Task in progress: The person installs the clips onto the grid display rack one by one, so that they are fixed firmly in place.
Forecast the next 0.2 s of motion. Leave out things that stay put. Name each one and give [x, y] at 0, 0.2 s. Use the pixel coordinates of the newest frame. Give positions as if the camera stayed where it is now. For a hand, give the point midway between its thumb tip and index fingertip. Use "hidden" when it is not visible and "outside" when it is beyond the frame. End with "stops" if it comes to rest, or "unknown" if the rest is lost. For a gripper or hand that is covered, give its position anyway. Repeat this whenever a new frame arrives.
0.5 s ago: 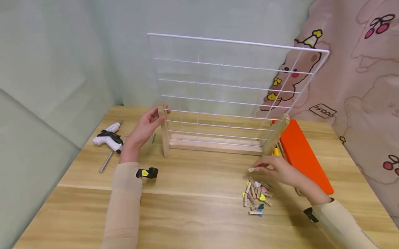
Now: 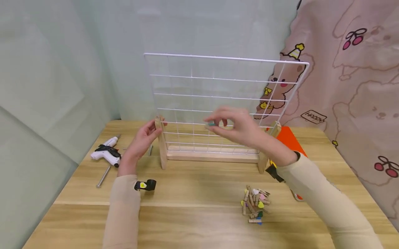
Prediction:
teal heart wooden clip: [210, 124] [182, 88]
right hand: [201, 127] [174, 89]

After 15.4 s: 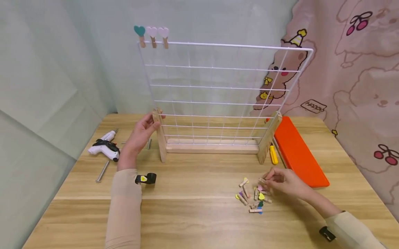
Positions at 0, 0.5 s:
dark green heart wooden clip: [263, 181] [248, 157]
right hand: [261, 183] [242, 161]

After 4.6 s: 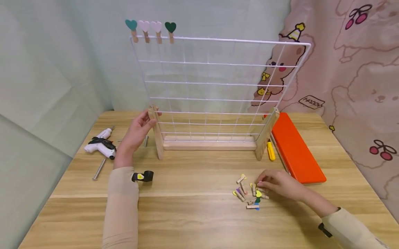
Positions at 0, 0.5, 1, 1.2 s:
pink heart wooden clip: [259, 186] [245, 153] [205, 110] [193, 73]
right hand: [253, 185] [235, 155] [198, 111] [184, 69]

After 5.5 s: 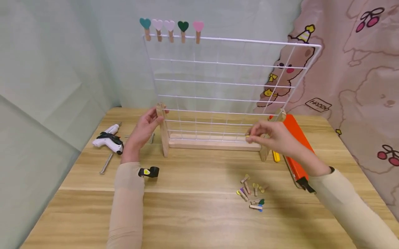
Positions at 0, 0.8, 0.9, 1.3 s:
yellow heart wooden clip: [249, 136] [217, 33] [216, 28] [211, 31]
right hand: [243, 140] [212, 28] [210, 26] [205, 27]

